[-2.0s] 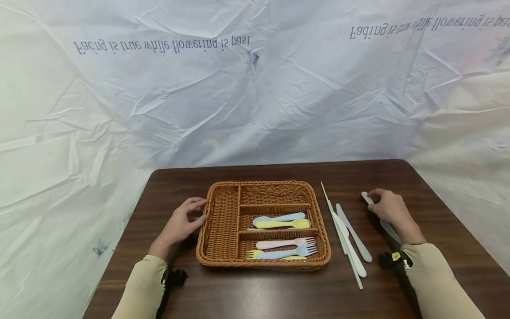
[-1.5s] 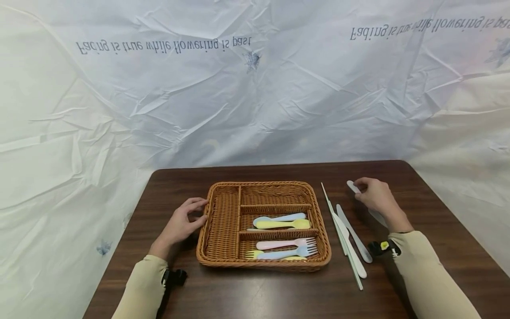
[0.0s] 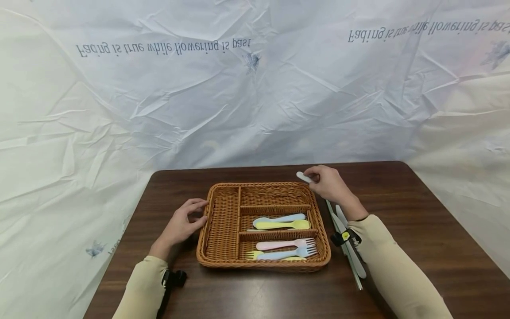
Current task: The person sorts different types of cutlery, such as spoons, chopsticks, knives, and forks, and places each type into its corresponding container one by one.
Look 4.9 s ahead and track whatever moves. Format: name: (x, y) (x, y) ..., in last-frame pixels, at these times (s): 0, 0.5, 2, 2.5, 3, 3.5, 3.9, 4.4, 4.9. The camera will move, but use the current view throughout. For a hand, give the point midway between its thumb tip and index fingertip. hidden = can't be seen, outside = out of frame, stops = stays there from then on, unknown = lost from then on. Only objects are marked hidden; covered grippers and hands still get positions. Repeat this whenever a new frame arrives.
light grey plastic knife: (318, 187) (306, 184) (280, 198) (273, 204) stops
right hand: (310, 180) (298, 178) (272, 182) (274, 181) (281, 176) (291, 176) (299, 177) (311, 180) (321, 187)

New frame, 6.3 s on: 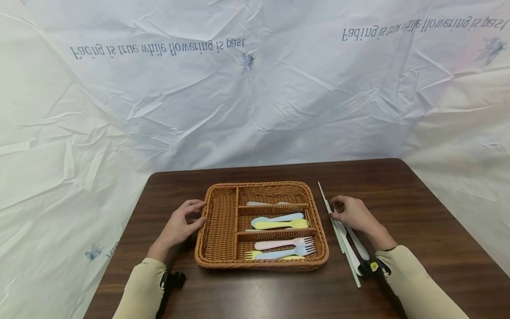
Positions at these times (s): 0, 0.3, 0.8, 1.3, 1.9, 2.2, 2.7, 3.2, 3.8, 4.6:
white plastic knife: (347, 245) (347, 245) (347, 245) (347, 245) (347, 244) (347, 240) (343, 228) (336, 216) (325, 205) (304, 191)
right hand: (333, 210) (333, 211) (333, 216) (334, 216) (334, 216) (333, 211) (329, 200) (320, 190) (306, 181) (283, 175)

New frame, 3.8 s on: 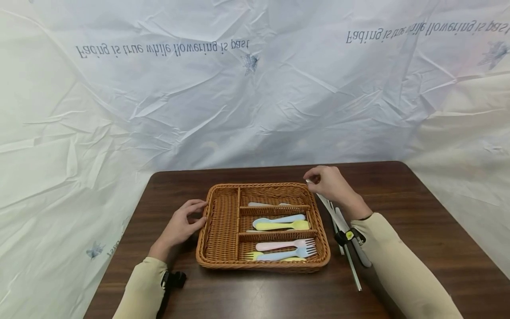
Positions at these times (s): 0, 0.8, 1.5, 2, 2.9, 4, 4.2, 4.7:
white plastic knife: (327, 206) (306, 192) (291, 187) (284, 188) (277, 200) stops
right hand: (308, 182) (285, 177) (269, 177) (260, 179) (263, 179) (289, 176) (294, 177) (303, 179)

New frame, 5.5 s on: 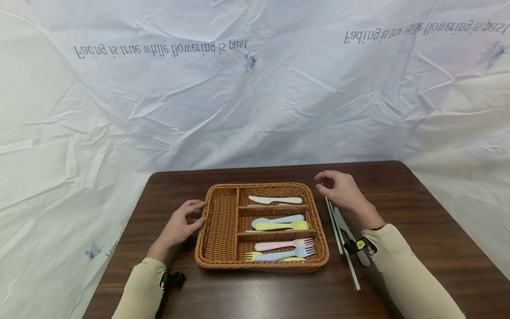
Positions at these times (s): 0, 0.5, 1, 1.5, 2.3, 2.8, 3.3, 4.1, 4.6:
right hand: (319, 184) (327, 188) (335, 194) (342, 201) (344, 209) (344, 212) (343, 215) stops

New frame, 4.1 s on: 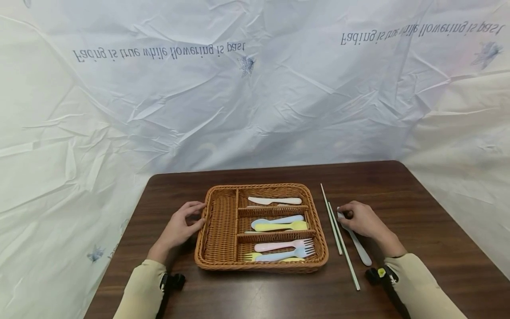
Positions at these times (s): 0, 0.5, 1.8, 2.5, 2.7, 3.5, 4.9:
light grey plastic knife: (353, 236) (358, 233) (355, 224) (342, 209) (337, 205) (320, 193) (283, 188)
right hand: (342, 217) (343, 217) (340, 207) (328, 194) (324, 190) (306, 184) (267, 184)

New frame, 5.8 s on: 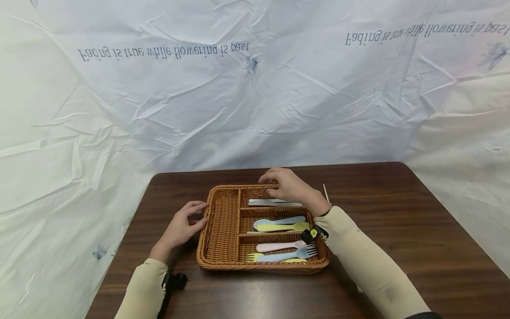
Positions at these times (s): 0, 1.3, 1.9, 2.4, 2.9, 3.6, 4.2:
right hand: (263, 187) (286, 183) (301, 184) (312, 187) (323, 192) (329, 200) (329, 204)

